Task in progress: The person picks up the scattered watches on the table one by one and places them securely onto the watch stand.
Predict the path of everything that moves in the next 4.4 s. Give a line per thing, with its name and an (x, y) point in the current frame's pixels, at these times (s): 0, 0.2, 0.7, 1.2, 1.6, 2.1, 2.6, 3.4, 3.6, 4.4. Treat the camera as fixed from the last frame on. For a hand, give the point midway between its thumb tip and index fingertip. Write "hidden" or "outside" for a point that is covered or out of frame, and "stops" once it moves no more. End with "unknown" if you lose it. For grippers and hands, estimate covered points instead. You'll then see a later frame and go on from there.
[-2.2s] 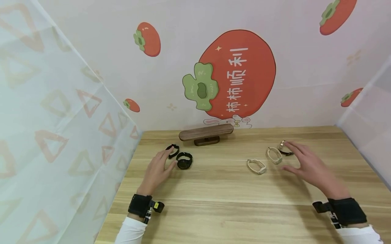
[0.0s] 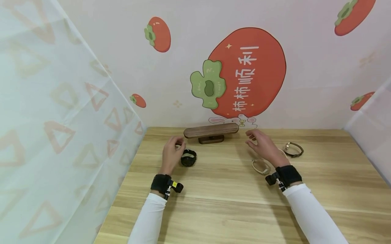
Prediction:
wooden watch stand: (211, 131) (211, 131) (211, 131) (211, 131) (211, 132) (212, 134) (213, 134) (220, 137) (221, 138) (228, 140)
left hand: (182, 141) (182, 140) (182, 137) (184, 136) (184, 134) (185, 135) (186, 136) (193, 137) (195, 138) (201, 140)
right hand: (244, 139) (244, 137) (240, 134) (236, 131) (235, 130) (235, 130) (236, 131) (244, 135) (245, 136) (253, 140)

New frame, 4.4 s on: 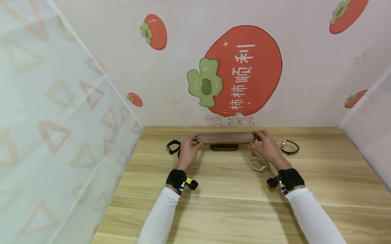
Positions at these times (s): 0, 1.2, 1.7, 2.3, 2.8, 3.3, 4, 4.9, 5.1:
right hand: (250, 139) (256, 142) (259, 142) (280, 137) (280, 142) (281, 145) stops

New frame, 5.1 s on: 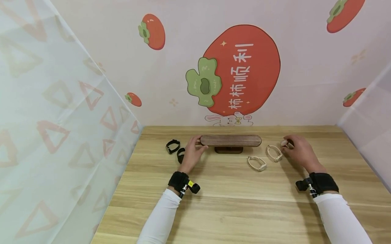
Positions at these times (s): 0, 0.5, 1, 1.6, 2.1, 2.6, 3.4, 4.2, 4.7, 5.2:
white-faced watch with dark strap: (287, 144) (287, 143) (285, 141) (277, 139) (271, 140) (266, 140) (261, 141) (259, 140) stops
right hand: (282, 144) (282, 143) (280, 140) (274, 139) (268, 140) (263, 141) (258, 142) (256, 141) stops

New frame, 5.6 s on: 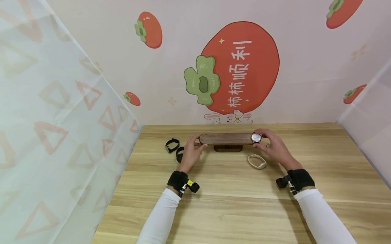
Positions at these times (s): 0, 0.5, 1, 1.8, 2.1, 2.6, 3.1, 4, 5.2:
white-faced watch with dark strap: (256, 138) (257, 138) (256, 138) (252, 138) (251, 139) (246, 139) (241, 139) (237, 138) (234, 139)
right hand: (253, 139) (255, 139) (253, 140) (250, 139) (249, 140) (244, 140) (239, 140) (235, 140) (231, 140)

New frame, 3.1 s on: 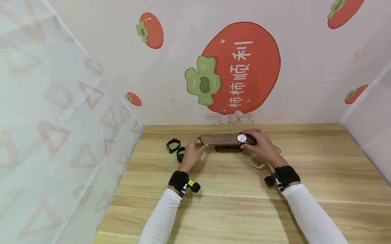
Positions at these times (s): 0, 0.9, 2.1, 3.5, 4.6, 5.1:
round watch with cream strap: (258, 163) (258, 163) (258, 163) (258, 163) (253, 162) (243, 164)
left hand: (202, 139) (202, 140) (202, 140) (211, 155) (221, 164) (226, 160)
right hand: (240, 140) (235, 140) (232, 141) (257, 160) (254, 167) (241, 165)

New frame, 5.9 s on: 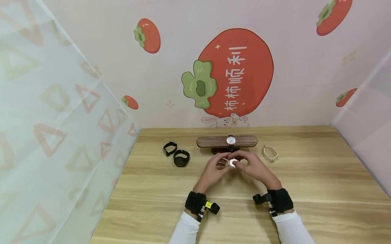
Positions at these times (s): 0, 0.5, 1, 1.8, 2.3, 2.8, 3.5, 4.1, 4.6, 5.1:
left hand: (230, 161) (228, 163) (226, 164) (224, 162) (225, 163) (226, 164) (225, 163) (213, 153) (204, 144) (200, 142)

